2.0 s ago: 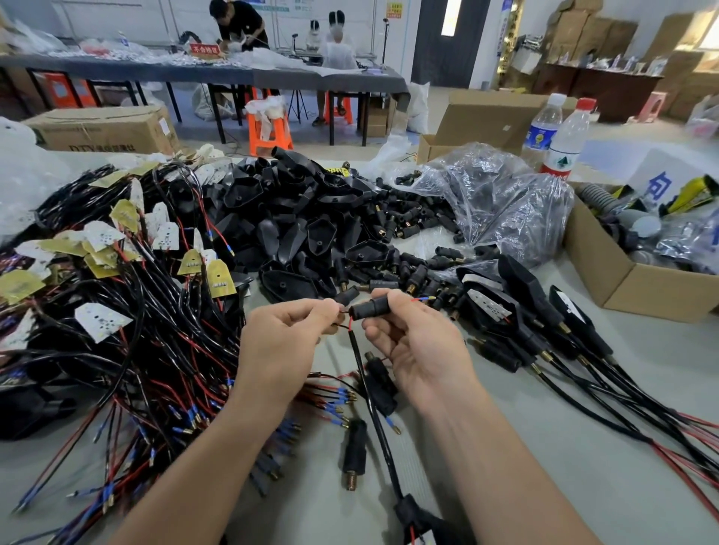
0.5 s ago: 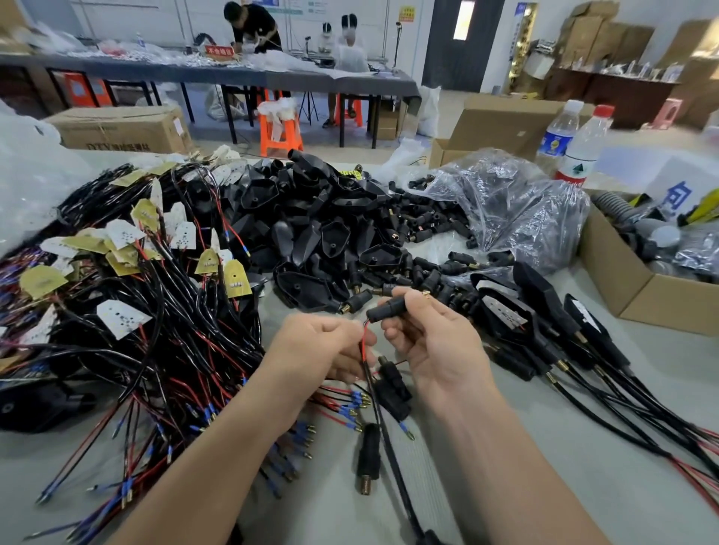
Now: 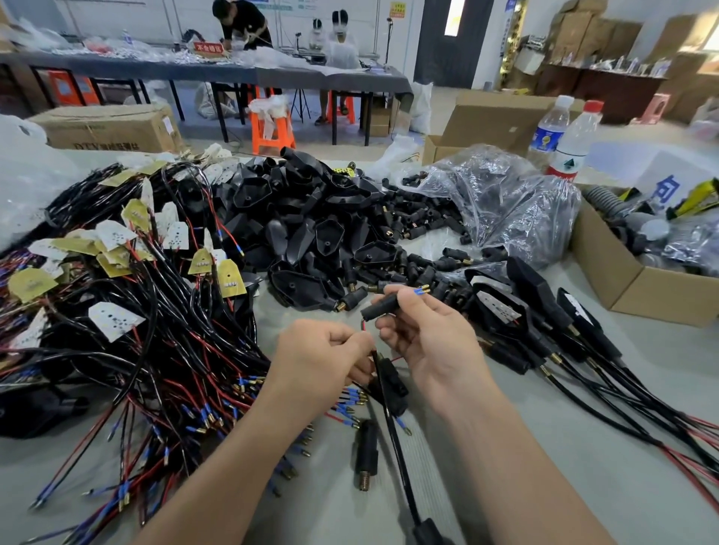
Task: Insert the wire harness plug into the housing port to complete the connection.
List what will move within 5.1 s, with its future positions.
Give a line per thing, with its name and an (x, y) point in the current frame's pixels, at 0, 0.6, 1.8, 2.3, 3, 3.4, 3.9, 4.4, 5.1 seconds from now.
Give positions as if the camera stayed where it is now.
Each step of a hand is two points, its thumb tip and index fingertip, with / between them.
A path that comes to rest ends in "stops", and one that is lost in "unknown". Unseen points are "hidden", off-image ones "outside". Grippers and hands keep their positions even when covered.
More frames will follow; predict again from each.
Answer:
black mirror housing with wired LED board: (430, 535) (429, 540) (338, 440) (342, 383) (350, 344) (344, 348) (342, 348) (334, 322) (336, 322)
black plug stem with brass thread: (381, 307) (369, 324) (398, 334) (397, 302) (397, 315) (398, 327) (395, 328) (398, 311) (391, 311)
left hand: (365, 334)/(370, 361) (384, 335)/(373, 316) (395, 349)/(393, 385) (390, 349)/(394, 333) (359, 359)/(382, 318) (345, 378)/(367, 349) (343, 377)/(367, 336) (326, 365)/(347, 310) (342, 362)/(360, 303)
right hand: (398, 294)/(383, 292) (384, 301)/(367, 316) (522, 268)/(486, 269) (406, 286)/(394, 288) (399, 296)/(400, 300) (399, 322)/(398, 315) (391, 321)/(386, 314) (403, 303)/(395, 293) (383, 304)/(371, 307)

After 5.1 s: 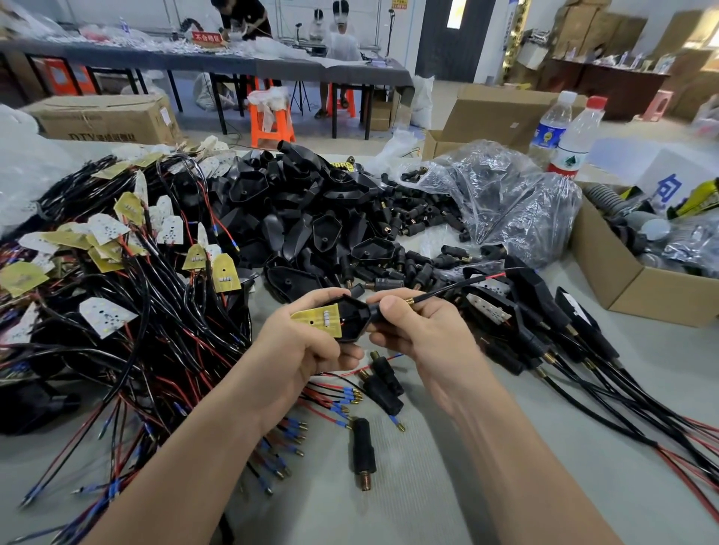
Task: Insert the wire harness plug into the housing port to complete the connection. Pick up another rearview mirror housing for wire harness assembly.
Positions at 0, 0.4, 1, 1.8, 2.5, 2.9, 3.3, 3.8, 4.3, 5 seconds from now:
black mirror housing with wired LED board: (331, 320) (353, 311) (363, 308) (350, 301) (341, 313) (355, 322) (363, 324) (371, 331) (325, 307) (501, 265)
black plug stem with brass thread: (388, 309) (410, 300) (417, 304) (416, 301) (402, 302) (412, 301) (418, 302) (422, 302) (383, 314) (548, 297)
left hand: (337, 362)/(356, 301) (340, 308)/(339, 297) (337, 302)/(353, 296) (351, 315)/(327, 257) (341, 336)/(334, 301) (346, 325)/(360, 306) (353, 324)/(358, 314) (371, 333)/(383, 330) (333, 295)/(338, 300) (349, 317)/(352, 308)
right hand: (379, 302)/(367, 305) (400, 294)/(395, 298) (408, 285)/(409, 322) (403, 297)/(407, 305) (406, 286)/(388, 300) (433, 274)/(395, 292) (432, 273)/(411, 297) (450, 264)/(422, 298) (368, 325)/(360, 294) (526, 288)/(529, 283)

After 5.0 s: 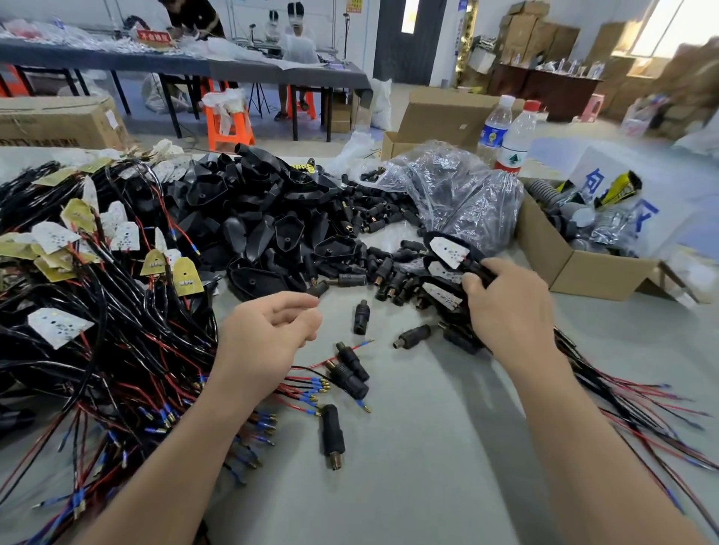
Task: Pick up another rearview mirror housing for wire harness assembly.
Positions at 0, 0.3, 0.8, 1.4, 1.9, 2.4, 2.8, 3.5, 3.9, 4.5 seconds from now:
black mirror housing with wired LED board: (453, 254) (435, 267) stops
black plug stem with brass thread: (494, 281) (472, 292) stops
wire harness with LED board: (193, 319) (193, 319) (184, 271) (235, 257) (263, 290) (397, 265) (341, 284) (331, 285) (361, 254) (392, 267)
black mirror housing shell: (259, 283) (259, 283) (259, 283) (259, 283) (276, 295) (287, 304) (309, 287) (294, 299) (285, 300) (300, 304)
left hand: (314, 311)/(316, 301) (299, 322)/(303, 298) (225, 316)/(192, 270) (236, 274)/(228, 240) (238, 269)/(264, 260) (291, 321)/(298, 321) (274, 317)/(298, 318) (318, 312)/(316, 322) (330, 318)/(284, 283) (315, 347)/(312, 278)
right hand: (474, 273)/(478, 269) (396, 307)/(390, 280) (306, 329)/(304, 306) (306, 311)/(298, 307) (274, 333)/(288, 331) (386, 272)/(379, 280) (329, 296)/(323, 313) (319, 321)/(314, 333) (334, 291)/(322, 292) (361, 285)/(357, 278)

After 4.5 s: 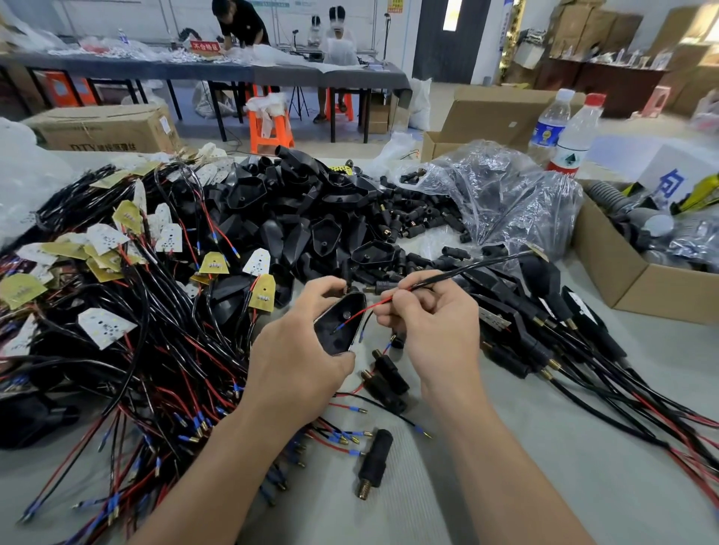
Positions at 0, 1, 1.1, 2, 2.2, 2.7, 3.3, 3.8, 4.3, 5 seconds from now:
wire harness with LED board: (436, 279) (448, 285) (457, 289) (442, 299) (442, 297) (401, 273) (381, 284) (384, 275) (372, 291) (354, 304)
black mirror housing shell: (339, 324) (342, 327) (344, 327) (359, 322) (365, 321) (381, 283) (388, 294) (371, 282) (367, 304) (389, 304)
left hand: (350, 360)/(349, 288) (337, 356)/(353, 292) (342, 357)/(357, 292) (352, 352)/(365, 294) (342, 359)/(359, 297) (308, 318)/(322, 284) (275, 337)/(269, 306) (324, 329)/(315, 286) (346, 326)/(340, 292) (340, 310)/(347, 295)
right hand: (400, 297)/(397, 289) (398, 292)/(395, 289) (404, 293)/(402, 289) (360, 315)/(365, 301) (365, 313)/(365, 298) (395, 283)/(396, 263) (421, 272)/(424, 282) (404, 280)/(395, 272) (398, 290)/(394, 284) (399, 300)/(404, 263)

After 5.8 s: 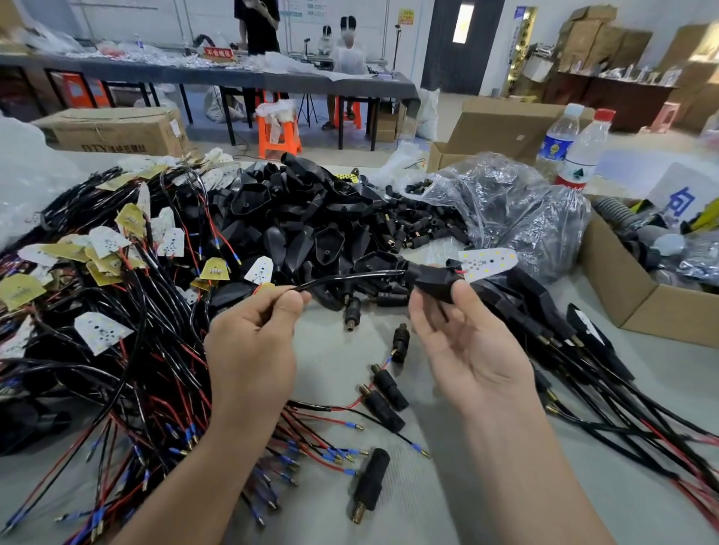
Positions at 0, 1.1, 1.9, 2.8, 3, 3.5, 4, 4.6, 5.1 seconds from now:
wire harness with LED board: (320, 282) (424, 422) (385, 360) (394, 350) (376, 375) (310, 379) (311, 409) (300, 442) (303, 446)
black mirror housing shell: (436, 282) (375, 324) (324, 309) (379, 446) (390, 485) (415, 528) (426, 544) outside outside
black plug stem with brass thread: (400, 343) (400, 343) (400, 343) (400, 343) (400, 343) (400, 343) (400, 344) (397, 310) (402, 320)
left hand: (292, 290)/(308, 288) (362, 334)/(356, 311) (311, 309)/(328, 269) (379, 387)/(388, 346) (322, 311)/(333, 338) (314, 299)/(325, 299) (306, 321)/(322, 299) (297, 330)/(312, 328) (316, 336)/(330, 330)
right hand: (449, 284)/(440, 270) (390, 304)/(364, 306) (367, 345)/(362, 369) (390, 306)/(367, 295) (366, 342)/(343, 341) (327, 419)/(292, 424) (414, 338)/(387, 324) (396, 315)/(398, 317) (400, 330)/(413, 307)

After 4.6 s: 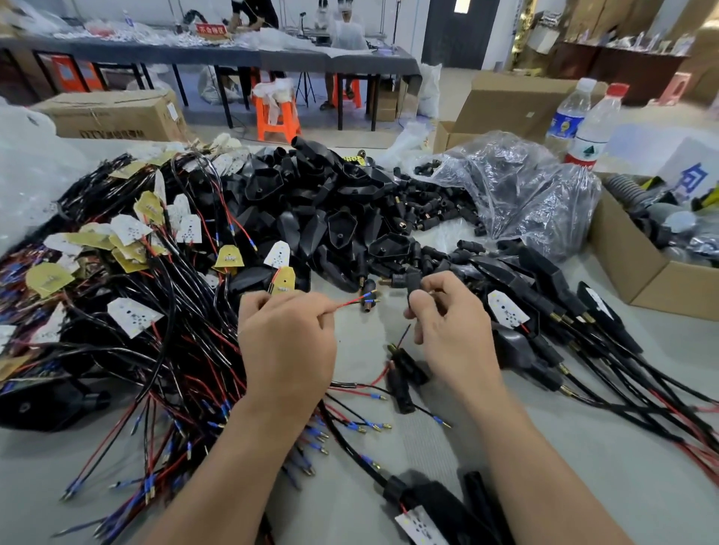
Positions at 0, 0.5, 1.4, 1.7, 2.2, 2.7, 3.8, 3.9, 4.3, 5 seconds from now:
wire harness with LED board: (326, 416) (329, 419) (328, 407) (335, 418) (347, 416) (364, 410) (412, 393) (413, 393) (413, 399) (414, 404)
black mirror housing shell: (438, 514) (444, 522) (439, 515) (438, 525) (444, 542) (444, 538) (464, 534) stops
black plug stem with brass thread: (415, 291) (418, 300) (402, 291) (384, 300) (378, 310) (386, 309) (410, 301) (408, 300) (405, 304) (393, 308)
left hand: (318, 312)/(333, 310) (336, 318)/(350, 312) (335, 312)/(349, 307) (362, 320)/(366, 294) (370, 330)/(358, 277) (369, 329)/(371, 330) (362, 315)/(364, 320) (362, 319)/(364, 324) (360, 313)/(365, 312) (369, 318)/(369, 308)
right hand: (413, 296)/(415, 298) (416, 310)/(428, 288) (399, 302)/(406, 277) (384, 309)/(387, 284) (375, 321)/(380, 292) (382, 318)/(385, 294) (429, 285)/(413, 289) (429, 286)/(411, 288) (424, 286)/(408, 290) (408, 291)/(392, 293)

